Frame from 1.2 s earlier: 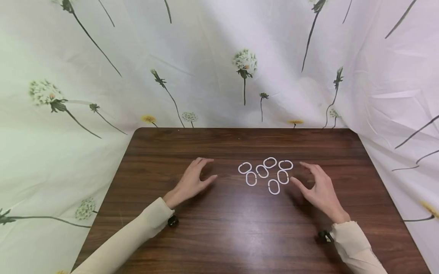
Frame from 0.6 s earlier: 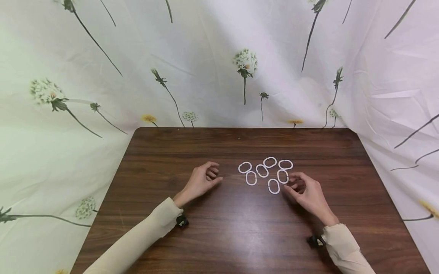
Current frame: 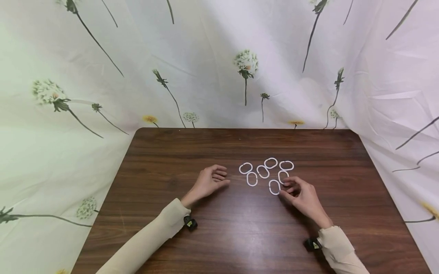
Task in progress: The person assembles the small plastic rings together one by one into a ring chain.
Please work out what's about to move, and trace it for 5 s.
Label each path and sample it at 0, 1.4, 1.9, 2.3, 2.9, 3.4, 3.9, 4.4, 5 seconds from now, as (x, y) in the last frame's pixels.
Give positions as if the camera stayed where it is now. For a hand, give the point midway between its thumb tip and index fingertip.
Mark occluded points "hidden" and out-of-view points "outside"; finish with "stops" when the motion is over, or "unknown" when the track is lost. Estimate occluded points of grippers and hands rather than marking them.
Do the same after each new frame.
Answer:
left hand: (219, 176) (236, 177) (241, 177) stops
right hand: (273, 186) (267, 187) stops

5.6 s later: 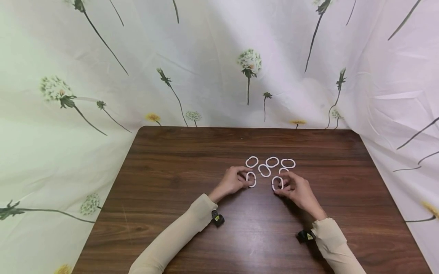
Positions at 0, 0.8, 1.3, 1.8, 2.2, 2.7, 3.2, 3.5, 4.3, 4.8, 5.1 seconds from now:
white plastic ring: (251, 180) (251, 177) (253, 177) (253, 177) (254, 177) (255, 178) (256, 179) (257, 180) (259, 180) stops
white plastic ring: (277, 183) (275, 180) (274, 179) (273, 178) (270, 178) stops
left hand: (243, 178) (244, 175) (245, 175) (246, 175) (246, 176) (247, 177) (248, 178) (249, 178) (251, 179) stops
right hand: (268, 184) (266, 181) (265, 179) (264, 179) (262, 178) stops

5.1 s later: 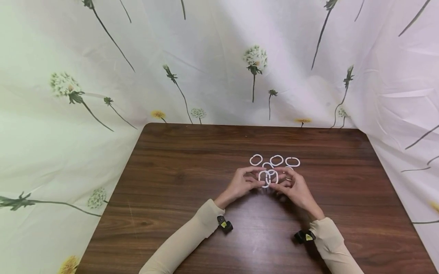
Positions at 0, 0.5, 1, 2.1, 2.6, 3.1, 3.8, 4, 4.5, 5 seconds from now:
white plastic ring: (264, 179) (262, 180) (263, 181) (266, 177) (267, 176) (266, 176) (262, 175) (262, 176) (259, 174) (256, 172)
white plastic ring: (272, 177) (272, 177) (272, 176) (273, 168) (272, 167) (272, 167) (267, 168) (267, 168) (263, 166) (261, 166)
left hand: (256, 177) (254, 176) (254, 180) (256, 179) (255, 177) (253, 172) (252, 170) (251, 170) (249, 168) (247, 168)
right hand: (263, 177) (264, 176) (264, 177) (267, 171) (267, 170) (266, 170) (261, 171) (260, 171) (269, 168) (281, 165)

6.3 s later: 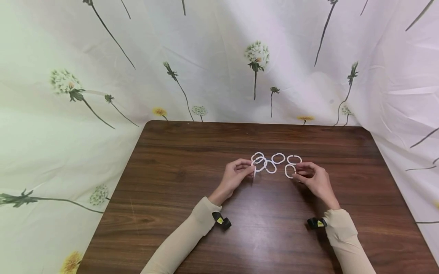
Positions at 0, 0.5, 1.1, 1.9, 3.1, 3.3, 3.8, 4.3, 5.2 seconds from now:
white plastic ring: (290, 171) (290, 171) (289, 171) (289, 174) (285, 179) (284, 180) (282, 182) (282, 181) (281, 175)
right hand: (286, 171) (283, 170) (280, 169) (277, 171) (276, 172) stops

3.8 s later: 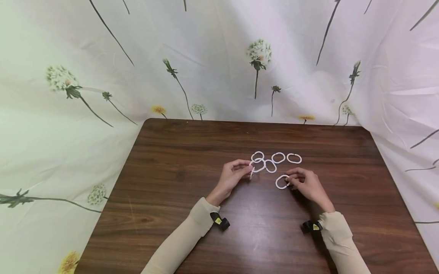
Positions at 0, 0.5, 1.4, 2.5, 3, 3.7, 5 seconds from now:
white plastic ring: (252, 172) (252, 173) (256, 175) (257, 175) (259, 177) stops
white plastic ring: (283, 182) (282, 180) (282, 175) (276, 167) (269, 165) stops
right hand: (278, 176) (278, 177) (279, 174) (273, 169) (267, 168) stops

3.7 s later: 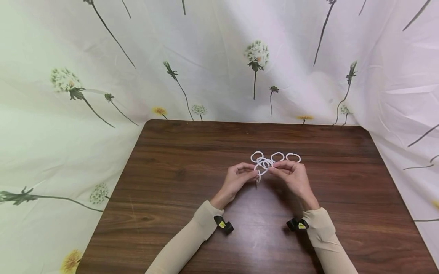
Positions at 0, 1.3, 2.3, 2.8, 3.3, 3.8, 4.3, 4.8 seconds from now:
white plastic ring: (259, 176) (260, 175) (256, 174) (258, 174) (257, 178) (259, 179) (258, 185) (257, 183)
white plastic ring: (261, 168) (261, 167) (258, 168) (262, 170) (262, 174) (263, 176) (260, 180) (258, 177)

